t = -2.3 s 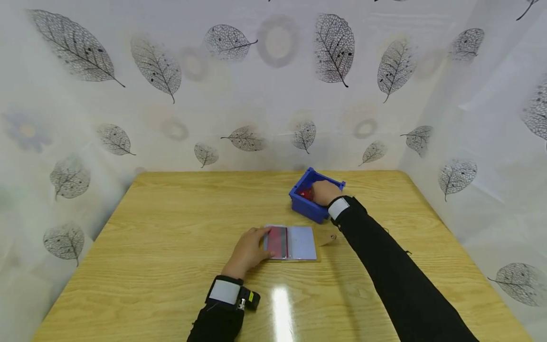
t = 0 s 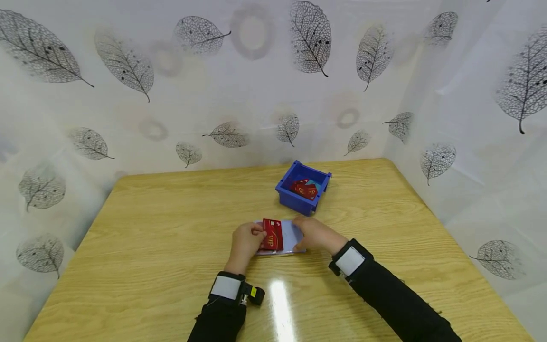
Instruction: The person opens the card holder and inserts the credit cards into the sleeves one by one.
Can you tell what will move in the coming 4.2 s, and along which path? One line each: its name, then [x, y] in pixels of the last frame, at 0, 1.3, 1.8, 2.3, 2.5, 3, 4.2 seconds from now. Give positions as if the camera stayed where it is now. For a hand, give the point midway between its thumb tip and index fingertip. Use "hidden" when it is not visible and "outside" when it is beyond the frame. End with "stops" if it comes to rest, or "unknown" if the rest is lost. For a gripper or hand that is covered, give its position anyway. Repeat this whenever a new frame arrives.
red credit card: [272, 235] [284, 236] [290, 236] [292, 237] [292, 237] [283, 234] [267, 240]
left hand: [265, 233] [276, 230] [286, 231] [273, 230] [264, 235] [263, 239] [259, 240]
right hand: [292, 237] [292, 238] [290, 239] [291, 237] [288, 237] [275, 230] [285, 187]

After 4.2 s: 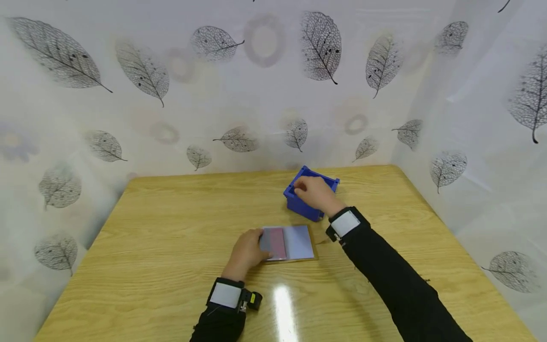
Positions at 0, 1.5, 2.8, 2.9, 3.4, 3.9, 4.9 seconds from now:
red credit card: hidden [303, 193] [292, 201] [292, 205] [295, 240] stops
right hand: [293, 191] [307, 189] [301, 204] [300, 209] [303, 242] stops

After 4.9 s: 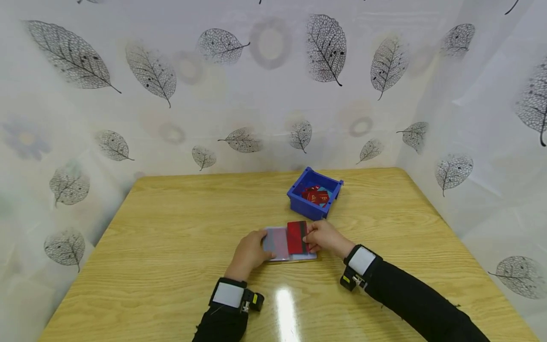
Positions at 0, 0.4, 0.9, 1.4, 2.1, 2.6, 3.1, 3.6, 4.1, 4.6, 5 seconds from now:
red credit card: [297, 237] [295, 239] [296, 244] [292, 241] [278, 243] stops
right hand: [305, 240] [302, 241] [302, 245] [296, 239] [287, 240] [286, 232] [302, 191] [306, 196] [308, 199] [308, 191] [307, 184]

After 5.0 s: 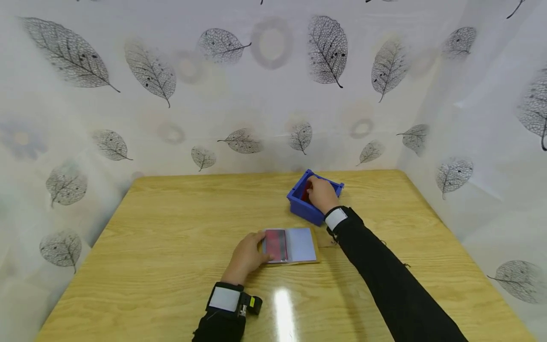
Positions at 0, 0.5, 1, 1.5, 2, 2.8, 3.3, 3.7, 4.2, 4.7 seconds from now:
red credit card: [307, 192] [314, 186] [317, 178] [288, 219] [278, 223] [284, 243] [285, 242] [286, 242] [290, 243] [295, 243]
left hand: [269, 245] [269, 245] [269, 244] [276, 211] [269, 217] [276, 238] [277, 239] [279, 239] [284, 239] [290, 239]
right hand: [307, 185] [318, 174] [316, 167] [287, 201] [290, 210] [303, 248] stops

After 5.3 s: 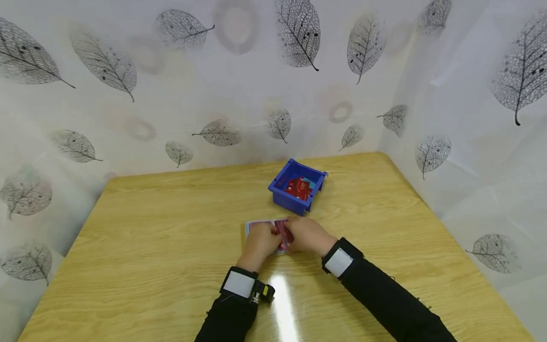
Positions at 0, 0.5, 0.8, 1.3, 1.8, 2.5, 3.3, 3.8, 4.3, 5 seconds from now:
red credit card: [283, 236] [283, 235] [282, 235] [263, 235] [259, 238] hidden hidden hidden hidden hidden
red credit card: hidden hidden hidden hidden hidden hidden [289, 189] [289, 189] [293, 179] [276, 221]
left hand: [279, 240] [257, 240] [257, 241] [259, 242] [251, 232] [256, 240] stops
right hand: [285, 243] [280, 237] [279, 236] [268, 225] [266, 243] [277, 192] [296, 194] [296, 195] [295, 180] [277, 208]

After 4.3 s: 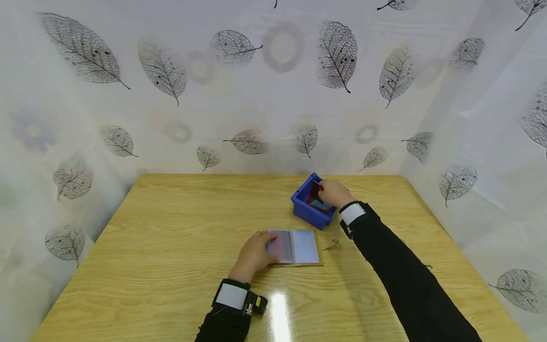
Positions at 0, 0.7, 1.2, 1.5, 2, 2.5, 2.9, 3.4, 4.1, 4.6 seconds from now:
red credit card: [316, 191] [300, 229] [303, 244] [302, 245] [299, 246] [298, 247] [291, 245] [287, 245] [281, 245] [281, 247]
left hand: [277, 247] [277, 247] [277, 247] [278, 246] [278, 246] [278, 246] [278, 246] [278, 246] [277, 246] [258, 240]
right hand: [318, 192] [302, 216] [301, 232] [299, 233] [299, 234] [305, 240] [295, 236] [293, 232] [289, 237] [330, 242]

